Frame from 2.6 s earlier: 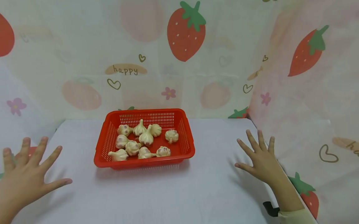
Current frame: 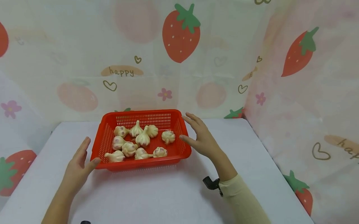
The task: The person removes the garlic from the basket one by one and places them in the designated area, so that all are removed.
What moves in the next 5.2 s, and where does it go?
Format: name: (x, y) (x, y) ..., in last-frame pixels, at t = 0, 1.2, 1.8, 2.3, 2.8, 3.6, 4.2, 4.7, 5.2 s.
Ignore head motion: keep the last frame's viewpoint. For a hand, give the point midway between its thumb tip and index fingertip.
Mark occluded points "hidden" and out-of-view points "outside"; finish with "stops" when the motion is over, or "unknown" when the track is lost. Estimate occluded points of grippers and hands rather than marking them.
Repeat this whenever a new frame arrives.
white garlic bulb: (142, 139) (142, 139) (142, 139) (143, 139) (142, 139) (141, 141) (141, 136) (145, 134) (156, 132)
right hand: (179, 125) (150, 124) (145, 123) (145, 127) (145, 130) (142, 135) (143, 130) (148, 128) (160, 126)

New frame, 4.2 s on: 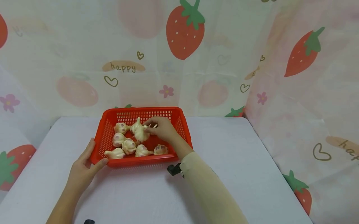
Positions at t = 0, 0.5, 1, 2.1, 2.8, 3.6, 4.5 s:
white garlic bulb: (142, 134) (147, 132) (158, 130) (197, 124) (198, 131) (196, 133) (195, 130)
right hand: (144, 127) (150, 126) (162, 124) (200, 121) (200, 127) (196, 127) (198, 124)

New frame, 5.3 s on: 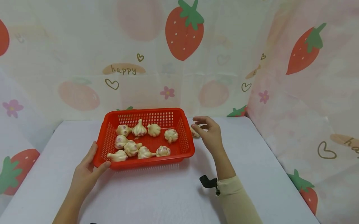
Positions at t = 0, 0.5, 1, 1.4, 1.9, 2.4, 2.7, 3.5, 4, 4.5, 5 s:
white garlic bulb: (119, 156) (119, 156) (119, 156) (119, 156) (119, 156) (119, 156) (119, 156) (118, 157) (115, 157) (120, 149) (134, 143)
right hand: (190, 121) (171, 124) (148, 127) (129, 131) (117, 137) (112, 148) (112, 150) (113, 154) (112, 150) (120, 140) (137, 134)

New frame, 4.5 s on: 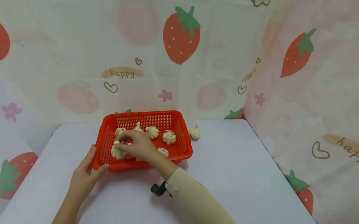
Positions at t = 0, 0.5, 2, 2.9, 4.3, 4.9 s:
white garlic bulb: (118, 151) (133, 144) (175, 141) (192, 133) (211, 129) (209, 130)
right hand: (119, 142) (136, 136) (176, 134) (193, 128) (212, 124) (211, 125)

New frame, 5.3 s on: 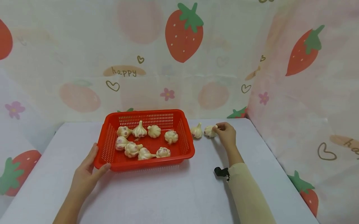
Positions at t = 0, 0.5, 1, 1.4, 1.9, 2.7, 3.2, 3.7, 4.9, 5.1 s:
right hand: (210, 126) (209, 126) (211, 127) (212, 125) (210, 126) (211, 121) (200, 121) (185, 126) (162, 136) (161, 137)

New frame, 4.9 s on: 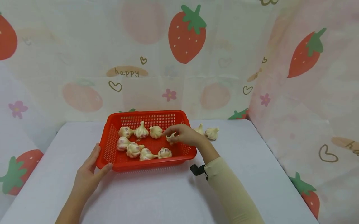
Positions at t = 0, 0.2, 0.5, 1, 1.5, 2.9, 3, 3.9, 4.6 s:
white garlic bulb: (165, 153) (165, 153) (165, 153) (164, 154) (161, 155) (163, 154) (163, 153) (169, 143) (177, 144)
right hand: (164, 136) (162, 138) (161, 142) (160, 145) (158, 148) (158, 146) (158, 144) (171, 135) (180, 136)

